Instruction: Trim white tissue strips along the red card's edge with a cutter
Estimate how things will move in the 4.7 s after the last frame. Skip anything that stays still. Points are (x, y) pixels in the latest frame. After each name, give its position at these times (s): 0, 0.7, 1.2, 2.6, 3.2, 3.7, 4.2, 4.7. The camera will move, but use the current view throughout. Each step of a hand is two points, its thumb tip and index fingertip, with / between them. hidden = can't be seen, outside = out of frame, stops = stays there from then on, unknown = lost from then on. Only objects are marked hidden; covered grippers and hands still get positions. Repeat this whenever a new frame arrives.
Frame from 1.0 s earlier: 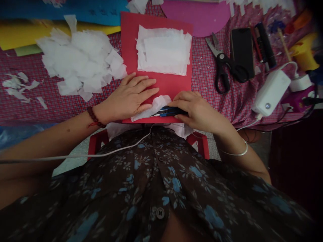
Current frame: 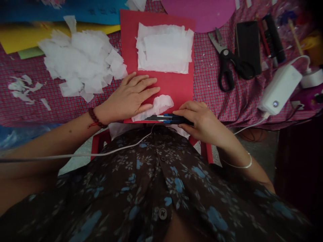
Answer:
blue and black utility knife: (171, 119) (167, 115) (161, 123) (200, 84) (193, 88) (196, 87) (196, 82) (209, 86)
ragged white tissue strip: (155, 108) (154, 106) (155, 109) outside outside stops
rectangular white tissue strip: (166, 47) (166, 47) (166, 47) (166, 47) (170, 48) (166, 41) (155, 101) (150, 100)
left hand: (151, 105)/(158, 90) (152, 103)/(159, 89) (152, 104)/(159, 92) outside (159, 41)/(159, 32) (146, 23)/(138, 20) (144, 111)/(148, 107) (133, 102)/(137, 106)
right hand: (178, 123)/(170, 116) (171, 117)/(158, 111) (168, 127)/(159, 119) (195, 98)/(191, 89) (189, 101)/(186, 91) (191, 99)/(188, 88) (194, 96)/(193, 83) (205, 98)/(213, 84)

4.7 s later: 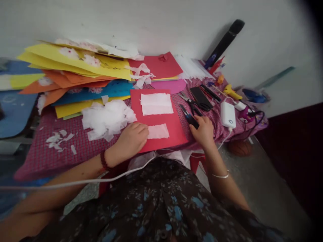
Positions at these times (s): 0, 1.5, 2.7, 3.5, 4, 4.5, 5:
rectangular white tissue strip: (155, 132) (169, 132) (163, 130) (162, 133) stops
left hand: (143, 135)/(146, 138) (162, 136)/(162, 137) (154, 138)/(155, 141) (149, 134)/(145, 139) (148, 135)/(151, 130) (146, 139)/(158, 136) (149, 134)/(147, 136)
right hand: (189, 125)/(191, 116) (178, 137)/(174, 137) (176, 131)/(173, 134) (174, 132)/(176, 137) (174, 130)/(175, 131) (168, 153)/(164, 138) (172, 151)/(166, 137)

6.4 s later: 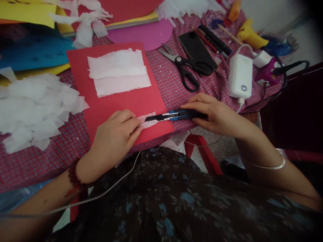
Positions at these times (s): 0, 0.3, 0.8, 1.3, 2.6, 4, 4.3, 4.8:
blue and black utility knife: (178, 115) (177, 115) (178, 116) (180, 118) (184, 137) (183, 132) stops
rectangular white tissue strip: (142, 122) (142, 123) (143, 123) (150, 120) (144, 125) (134, 134) stops
left hand: (141, 124)/(140, 128) (140, 124)/(140, 127) (144, 125)/(138, 129) (157, 123)/(154, 111) (156, 111)/(162, 98) (128, 142)/(119, 148) (134, 137)/(128, 142) (130, 134)/(131, 136)
right hand: (192, 118)/(176, 113) (192, 117)/(177, 112) (192, 118)/(176, 113) (193, 119)/(176, 115) (197, 146)/(183, 134) (195, 141)/(181, 127) (196, 143)/(180, 130) (197, 140)/(181, 129)

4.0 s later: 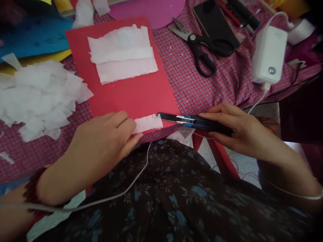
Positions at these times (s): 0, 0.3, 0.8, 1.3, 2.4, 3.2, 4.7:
blue and black utility knife: (195, 122) (196, 126) (196, 125) (196, 121) (182, 121) (179, 124) (187, 129)
rectangular white tissue strip: (141, 124) (146, 123) (144, 124) (144, 124) (150, 123) (142, 127) (139, 127)
left hand: (135, 132)/(127, 139) (141, 128)/(136, 133) (137, 124)/(138, 126) (141, 126)/(147, 119) (150, 119)/(144, 124) (149, 113)/(147, 114) (156, 113)/(164, 97)
right hand: (207, 132)/(193, 117) (208, 134)/(192, 120) (210, 131)/(193, 119) (209, 128)/(193, 116) (197, 126)/(178, 121) (195, 129)/(175, 122) (202, 135)/(182, 122)

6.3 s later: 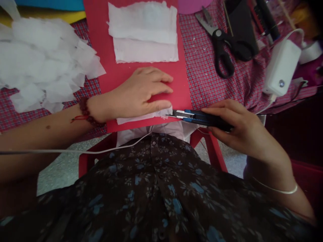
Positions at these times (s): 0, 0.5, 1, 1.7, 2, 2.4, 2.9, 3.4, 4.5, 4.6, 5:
blue and black utility knife: (195, 117) (196, 114) (221, 103) (211, 99) (208, 99) (208, 97) (202, 94) (202, 92) (201, 105) (202, 103) (202, 99)
rectangular white tissue strip: (146, 116) (152, 102) (174, 91) (161, 98) (168, 96) (159, 102) stops
left hand: (168, 103)/(171, 95) (146, 111)/(145, 114) (172, 95)/(163, 101) (152, 121)/(157, 107) (172, 85)/(171, 82) (169, 88)/(177, 67) (169, 87)/(178, 68) (170, 88)/(179, 69) (171, 87)/(177, 71) (171, 87)/(178, 71) (172, 89)/(176, 69)
right hand: (209, 126)/(198, 112) (209, 123)/(197, 112) (230, 113)/(220, 101) (221, 107)/(210, 95) (220, 106)/(209, 92) (220, 103)/(208, 91) (218, 96)/(203, 85) (217, 94)/(201, 84) (217, 110)/(203, 97) (217, 109)/(204, 96) (217, 105)/(203, 91)

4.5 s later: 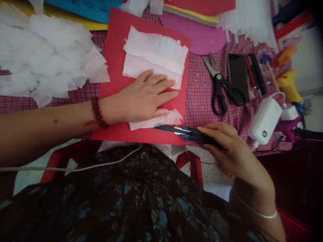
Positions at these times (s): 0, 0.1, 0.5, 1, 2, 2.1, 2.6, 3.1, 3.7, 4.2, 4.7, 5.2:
blue and black utility knife: (192, 134) (194, 133) (194, 129) (193, 125) (192, 122) (188, 124) (184, 123) (184, 122) (177, 122) (171, 124) stops
left hand: (168, 109)/(178, 97) (169, 110)/(179, 97) (169, 111)/(177, 94) (172, 106)/(176, 97) (158, 122)/(168, 104) (157, 126)/(168, 103) (161, 115)/(168, 102) (162, 105)/(167, 95) (160, 106)/(168, 90) (162, 105)/(169, 92) (156, 114)/(169, 99) (158, 116)/(167, 98)
right hand: (205, 143)/(195, 128) (206, 142)/(196, 127) (207, 138)/(196, 123) (205, 132)/(193, 118) (203, 129)/(192, 115) (201, 130)/(188, 117) (197, 128)/(184, 115) (197, 128)/(183, 115) (190, 126)/(173, 113) (185, 126)/(167, 115) (184, 131)/(168, 121) (185, 131)/(169, 120)

